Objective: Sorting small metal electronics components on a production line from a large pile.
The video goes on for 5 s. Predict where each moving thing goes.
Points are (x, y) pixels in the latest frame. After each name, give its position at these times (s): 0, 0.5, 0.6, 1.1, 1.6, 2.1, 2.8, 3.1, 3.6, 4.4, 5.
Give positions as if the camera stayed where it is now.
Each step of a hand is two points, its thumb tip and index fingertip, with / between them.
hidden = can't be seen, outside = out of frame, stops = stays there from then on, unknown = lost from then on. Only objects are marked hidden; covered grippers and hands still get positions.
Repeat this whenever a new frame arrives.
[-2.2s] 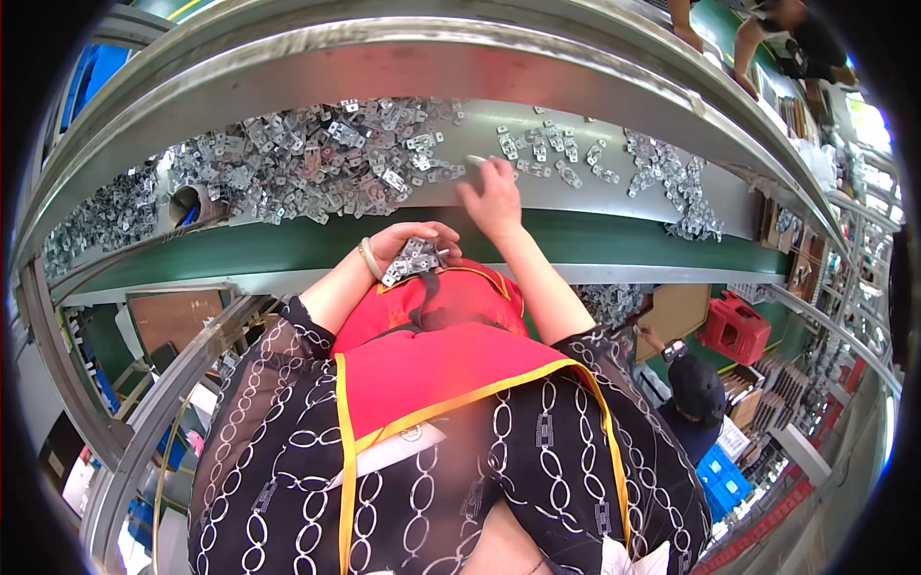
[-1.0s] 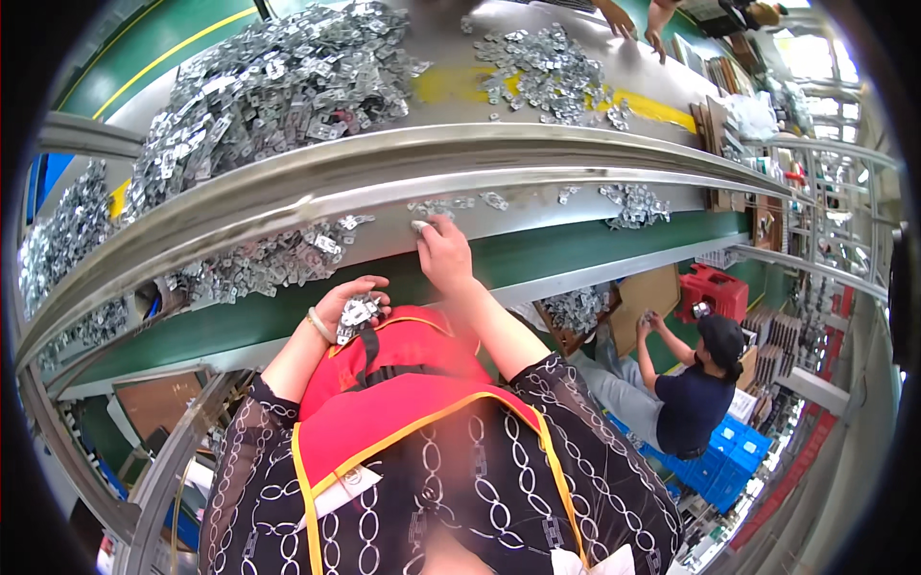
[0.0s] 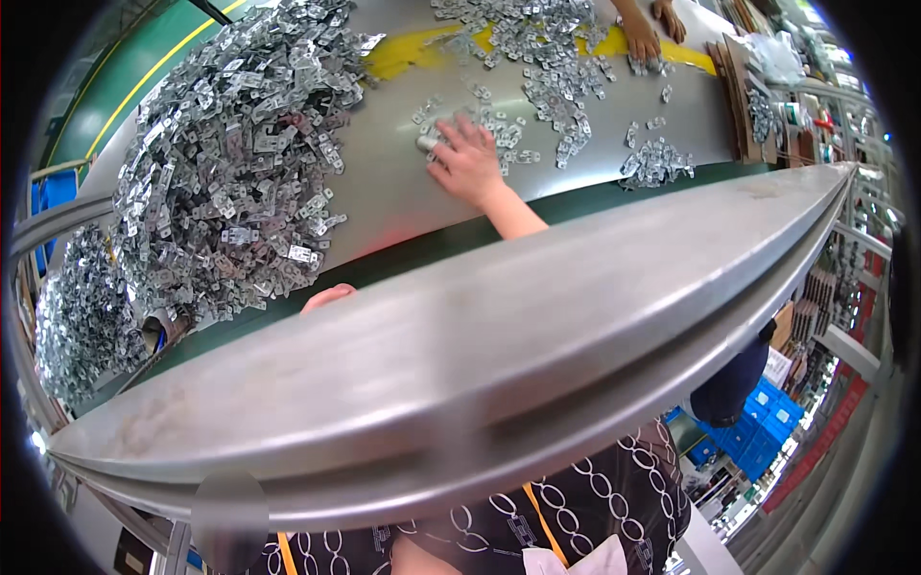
bunch of small metal brackets: (345, 319) (345, 320) (343, 324) (341, 328) (330, 325) hidden hidden hidden hidden (325, 331) (320, 333)
left hand: (344, 290)/(356, 295) (350, 287)/(365, 293) (348, 293)/(368, 290) (347, 303)/(364, 299) (324, 296)/(346, 297) (341, 303)/(360, 300) (344, 296)/(355, 299) (341, 307)/(352, 309) (343, 305)/(352, 315) (320, 300)/(343, 306) (316, 301)/(338, 311)
right hand: (431, 167)/(429, 146) (379, 204)/(382, 185) (349, 222)/(344, 199) (436, 186)/(445, 169) (411, 178)/(418, 164) (393, 164)/(398, 146) (391, 150)/(396, 139) (368, 144)/(374, 129) (434, 191)/(432, 179) (350, 227)/(348, 203) (336, 227)/(331, 190)

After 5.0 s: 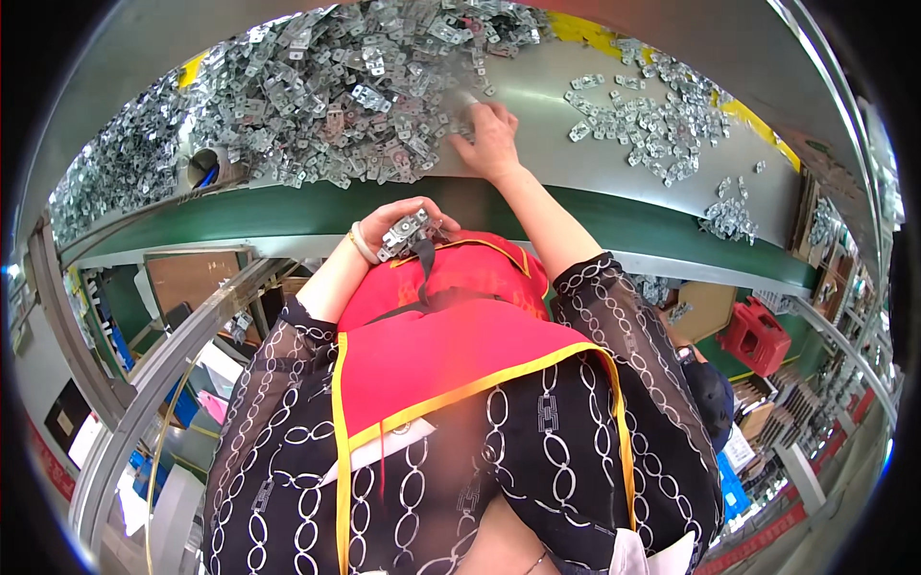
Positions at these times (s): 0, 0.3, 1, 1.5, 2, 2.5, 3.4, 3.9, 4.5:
left hand: (417, 200)/(438, 218) (421, 201)/(441, 218) (413, 203)/(430, 222) (423, 203)/(436, 222) (431, 203)/(439, 223) (432, 213)/(439, 230) stops
right hand: (452, 143)/(464, 107) (538, 139)/(557, 115) (546, 116)/(551, 103) (534, 127)/(535, 117) (500, 104)/(513, 86) (516, 102)/(525, 94) (518, 60)/(541, 53) (586, 113)/(595, 103) (545, 170)/(543, 166)

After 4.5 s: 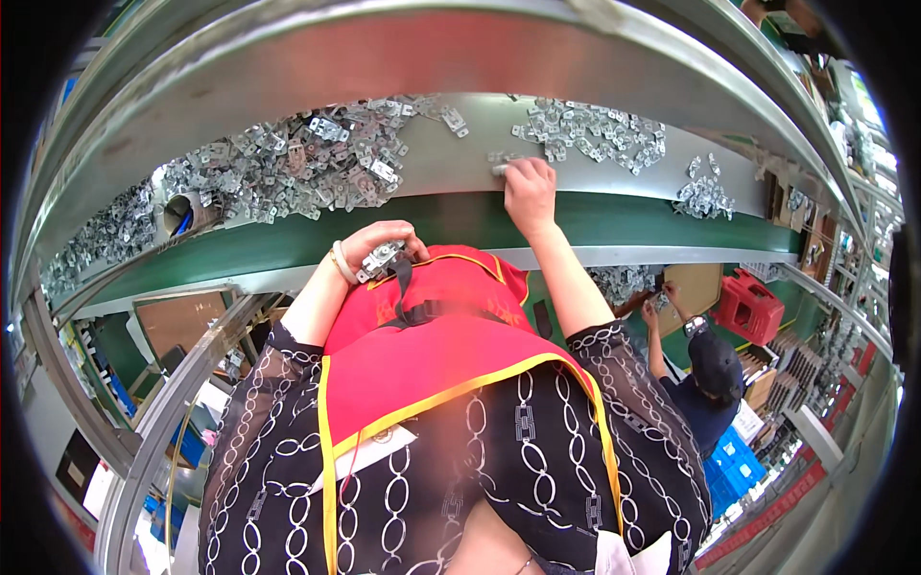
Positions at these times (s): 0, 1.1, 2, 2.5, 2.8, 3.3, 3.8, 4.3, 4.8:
bunch of small metal brackets: (380, 260) (395, 252) (383, 257) (385, 239) (400, 237) (390, 243) (402, 234) (391, 251) (393, 246)
left hand: (407, 230)/(413, 248) (405, 227)/(429, 224) (394, 235)/(414, 229) (386, 206)/(414, 208) (399, 197)/(434, 202) (389, 211)/(408, 212) (402, 198)/(437, 197) (396, 236)/(413, 223) (398, 229)/(415, 218)
right hand: (511, 176)/(508, 173) (500, 139)/(508, 137) (444, 106)/(451, 88) (493, 90)/(497, 83) (435, 208)/(430, 196) (468, 37)/(478, 24) (446, 184)/(441, 174) (474, 106)/(478, 93) (497, 73)/(509, 68)

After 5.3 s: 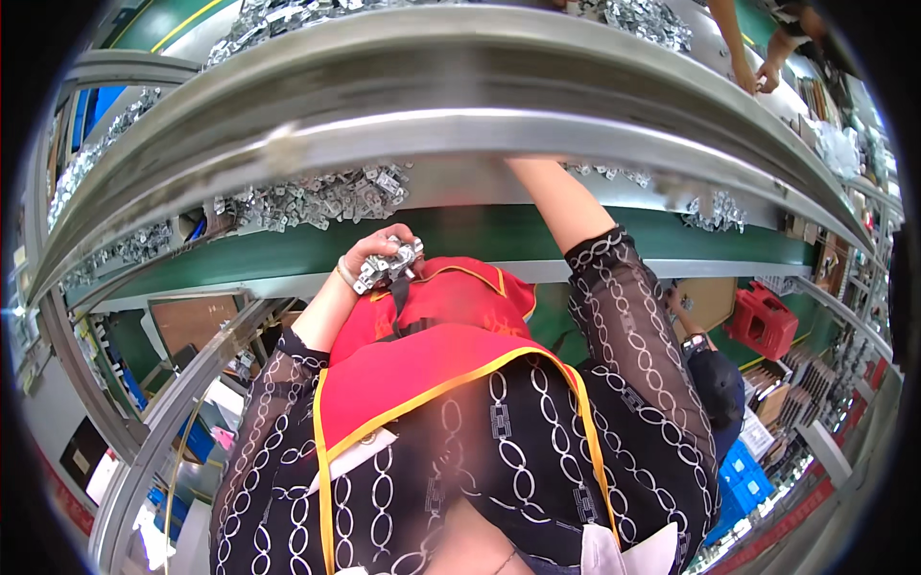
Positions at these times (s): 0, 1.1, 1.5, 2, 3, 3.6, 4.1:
left hand: (392, 249)/(408, 240) (386, 251)/(405, 241) (391, 238)/(417, 235) (386, 218)/(429, 218) (399, 238)/(417, 236) (397, 235)/(416, 233) (364, 243)/(395, 237)
right hand: (466, 101)/(467, 80) (483, 81)/(488, 63) (490, 93)/(496, 84) (429, 197)/(425, 183) (512, 48)/(525, 39) (548, 67)/(543, 55) (516, 88)/(518, 72)

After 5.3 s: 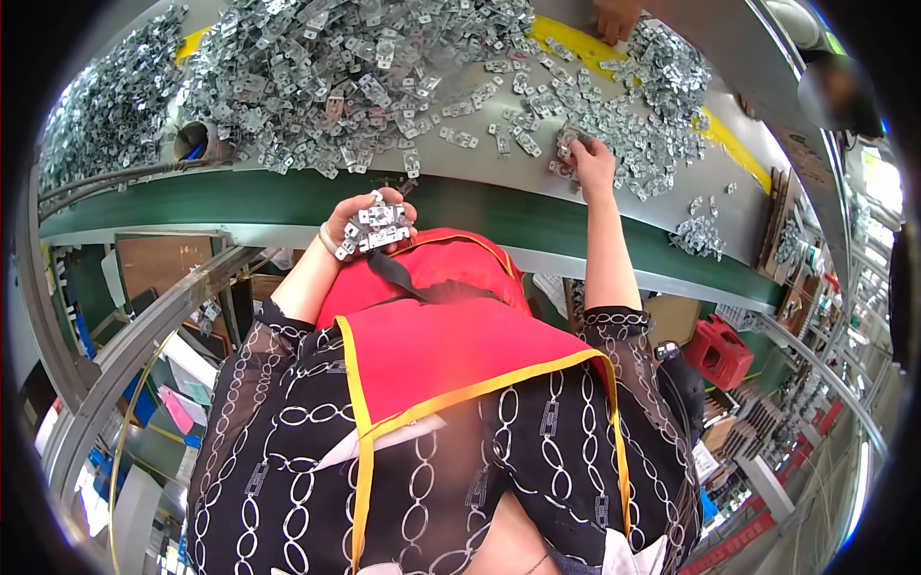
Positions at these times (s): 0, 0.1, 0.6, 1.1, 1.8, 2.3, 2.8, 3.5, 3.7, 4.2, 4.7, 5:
small flat metal bracket: hidden hidden hidden (504, 133) (504, 133) (504, 133) (504, 133) (531, 123) (536, 124) hidden hidden hidden
right hand: (573, 141)/(571, 143) (571, 144)/(570, 144) (535, 125)/(550, 124) (538, 155)/(550, 151) (532, 177)/(533, 171) (516, 213)/(515, 206) (522, 186)/(521, 180) (513, 147)/(520, 136) (474, 160)/(480, 139) (483, 135)/(495, 121) (485, 125)/(493, 106) (469, 149)/(466, 131)

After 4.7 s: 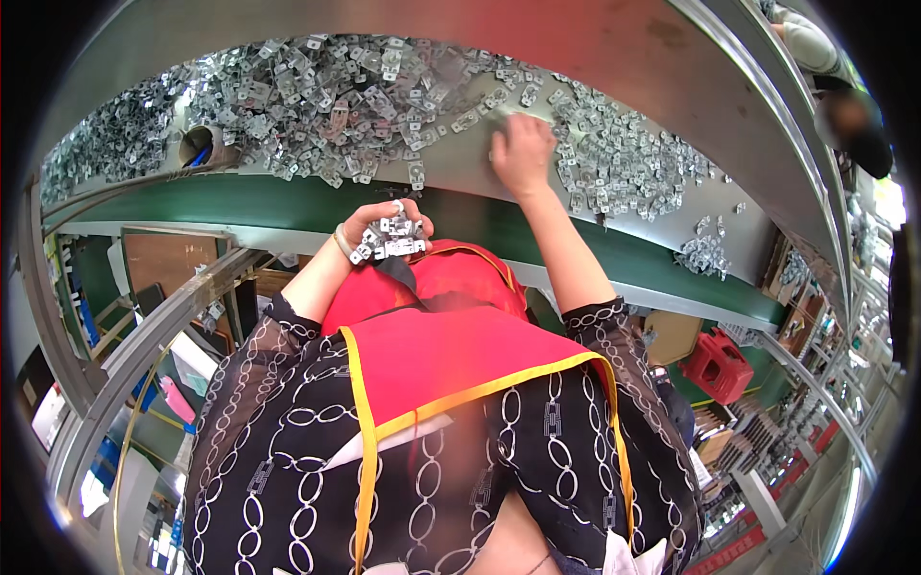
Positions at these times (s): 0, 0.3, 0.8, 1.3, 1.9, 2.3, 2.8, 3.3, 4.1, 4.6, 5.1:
bunch of small metal brackets: (390, 237) (384, 238) (391, 233) (401, 233) (398, 229) (391, 231) (392, 231) (394, 230) (360, 239) (346, 247) (351, 244)
left hand: (393, 203)/(414, 216) (386, 203)/(409, 216) (391, 199)/(424, 203) (399, 197)/(429, 203) (394, 192)/(428, 199) (388, 197)/(422, 200) (391, 198)/(425, 203) (392, 198)/(425, 202) (346, 212)/(382, 202) (327, 222)/(362, 211) (334, 219)/(370, 212)
right hand: (494, 137)/(503, 118) (476, 161)/(475, 143) (489, 129)/(513, 125) (471, 146)/(481, 129) (499, 133)/(509, 112) (499, 133)/(505, 129) (497, 165)/(505, 154) (527, 207)/(528, 202) (463, 182)/(459, 172) (427, 209)/(417, 204) (520, 193)/(520, 188)

